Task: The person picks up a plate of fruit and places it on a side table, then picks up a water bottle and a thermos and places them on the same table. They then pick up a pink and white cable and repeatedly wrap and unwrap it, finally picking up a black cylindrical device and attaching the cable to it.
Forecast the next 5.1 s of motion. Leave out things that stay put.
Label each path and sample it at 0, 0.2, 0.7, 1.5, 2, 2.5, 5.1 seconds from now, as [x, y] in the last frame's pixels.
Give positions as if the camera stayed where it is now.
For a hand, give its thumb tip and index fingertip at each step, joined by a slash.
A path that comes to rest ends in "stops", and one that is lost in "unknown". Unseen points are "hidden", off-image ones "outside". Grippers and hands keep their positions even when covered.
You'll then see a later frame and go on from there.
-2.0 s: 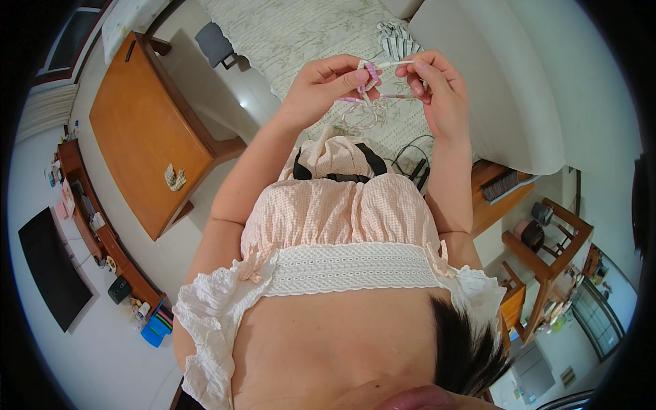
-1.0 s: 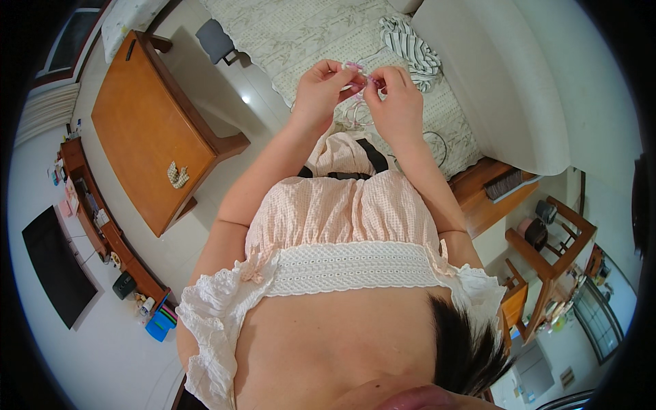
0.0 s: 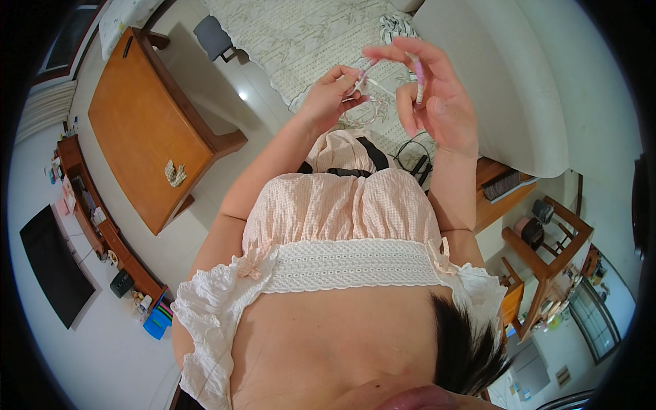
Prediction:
pink and white beaded jump rope: [369, 82] [370, 78] [382, 74] [429, 73] [387, 97] [351, 96] [431, 70]
left hand: [354, 70]/[357, 77] [350, 69]/[352, 76] [348, 72]/[348, 79] [346, 81]/[349, 98] [326, 65]/[332, 78] [349, 76]/[357, 86] [339, 85]/[341, 68]
right hand: [447, 99]/[400, 52] [464, 117]/[419, 59] [504, 108]/[438, 53] [596, 193]/[601, 126] [475, 113]/[469, 105] [354, 96]/[355, 83] unknown

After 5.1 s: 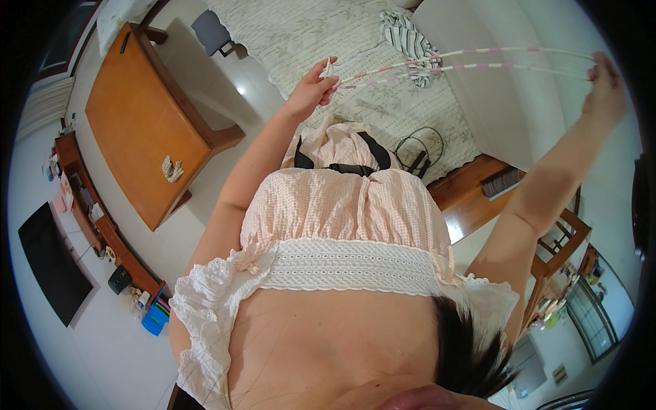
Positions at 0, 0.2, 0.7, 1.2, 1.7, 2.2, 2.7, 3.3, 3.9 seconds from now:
pink and white beaded jump rope: [430, 65] [415, 75] [329, 74] [319, 83] [321, 82] [393, 83] [412, 82] [377, 89] [357, 78]
left hand: [337, 79]/[339, 62] [340, 75]/[341, 59] [339, 75]/[339, 61] [314, 72]/[324, 67] [308, 60]/[320, 56] [313, 75]/[320, 70] [347, 70]/[351, 67] [343, 83]/[349, 55] [355, 64]/[361, 49]

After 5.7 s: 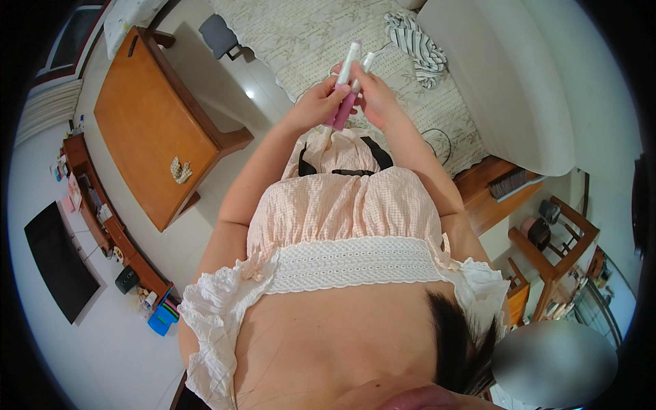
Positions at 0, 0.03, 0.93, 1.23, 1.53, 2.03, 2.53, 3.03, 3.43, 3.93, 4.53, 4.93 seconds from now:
pink and white beaded jump rope: [348, 87] [346, 90] [357, 106] [315, 62] [290, 36] [247, 22] [301, 34] [333, 75] [283, 34] [297, 44] [325, 102] [259, 44]
left hand: [348, 86]/[355, 89] [349, 87]/[354, 91] [354, 128]/[364, 126] [314, 87]/[317, 83] [289, 67]/[299, 65] [255, 36]/[266, 36] [286, 54]/[287, 40] [319, 90]/[324, 65] [273, 56]/[269, 46] [292, 71]/[286, 57] [299, 101]/[304, 87] [267, 66]/[263, 60]
right hand: [356, 64]/[340, 71] [355, 64]/[339, 70] [395, 38]/[374, 39] [390, 51]/[384, 51] [339, 27]/[332, 11] [338, 67]/[332, 53] [318, 99]/[316, 88] [350, 42]/[344, 49] [330, 97]/[330, 89] [326, 54]/[332, 60] [323, 67]/[331, 60] [322, 101]/[326, 96]

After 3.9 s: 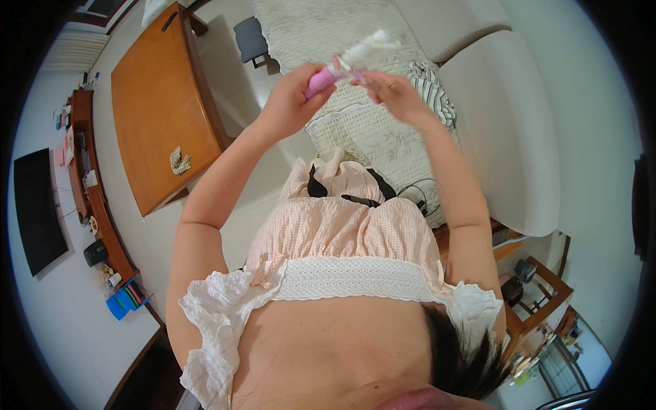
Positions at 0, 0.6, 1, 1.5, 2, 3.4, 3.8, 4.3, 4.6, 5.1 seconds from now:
pink and white beaded jump rope: [340, 68] [350, 128] [303, 57] [358, 123] [300, 72] [364, 110] [362, 98] [346, 83] [344, 83] [337, 78]
left hand: [331, 91]/[329, 77] [326, 121]/[334, 109] [304, 80]/[301, 73] [339, 128]/[343, 115] [311, 94]/[312, 86] [346, 130]/[354, 116] [347, 123]/[357, 104] [333, 96]/[347, 90] [332, 97]/[342, 88] [322, 83]/[333, 84]
right hand: [363, 84]/[364, 91] [359, 96]/[366, 91] [345, 126]/[349, 122] [369, 88]/[369, 90] [354, 121]/[354, 117] [373, 77]/[358, 78] [380, 91]/[363, 84] [378, 106]/[378, 91] [354, 118]/[356, 96] [345, 104]/[355, 88]

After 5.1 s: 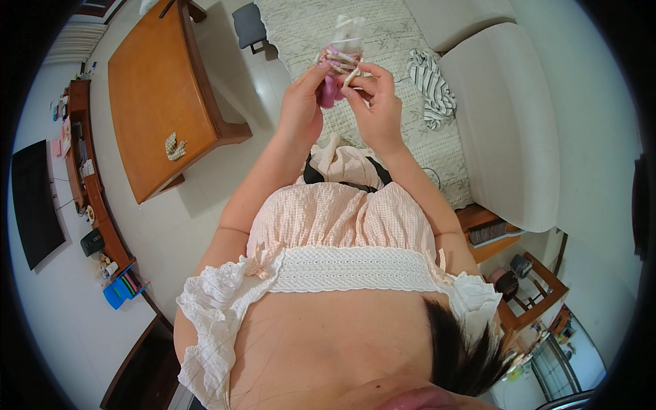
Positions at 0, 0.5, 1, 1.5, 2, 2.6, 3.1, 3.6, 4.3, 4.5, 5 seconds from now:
pink and white beaded jump rope: [339, 63] [339, 69] [348, 70] [353, 65] [350, 64] [347, 68] [353, 67] [358, 78] [372, 160] [376, 150] [376, 150]
left hand: [323, 67]/[335, 69] [325, 70]/[333, 72] [341, 76]/[346, 82] [356, 89]/[356, 85] [347, 86]/[349, 81] [353, 87]/[348, 85] [351, 87]/[345, 85] [347, 90]/[343, 88] [330, 144]/[330, 141] [332, 156]/[332, 154] [326, 174]/[324, 172]
right hand: [346, 89]/[357, 73] [343, 96]/[348, 83] [353, 91]/[363, 81] [365, 78]/[370, 74] [352, 93]/[357, 72] [361, 89]/[359, 76] [363, 89]/[364, 79] [360, 85]/[376, 73] [379, 150]/[382, 153] [385, 163]/[393, 166] [407, 192]/[421, 202]

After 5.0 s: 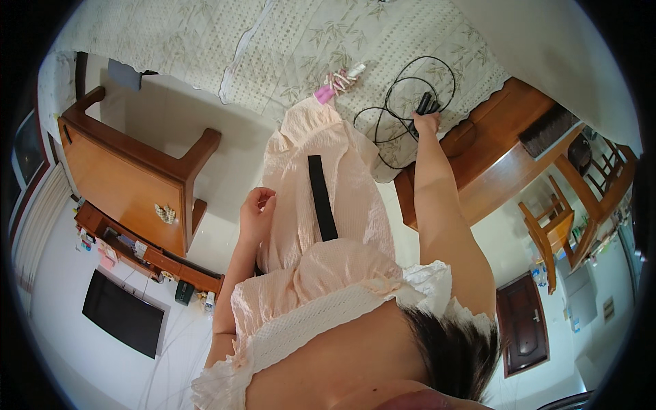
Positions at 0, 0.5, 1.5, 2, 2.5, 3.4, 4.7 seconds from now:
black jump rope: [423, 111] [443, 142] outside outside outside outside outside
left hand: [273, 197]/[272, 194] [273, 209]/[271, 202] [244, 345]/[238, 334] [211, 353]/[223, 349] [250, 358]/[263, 346] [246, 370]/[256, 360] [225, 368]/[221, 373]
right hand: [413, 112]/[439, 114] [437, 114]/[443, 111] [226, 356]/[221, 346] [248, 371]/[242, 362] [258, 383]/[241, 369] [270, 354]/[253, 379] [261, 383]/[254, 373]

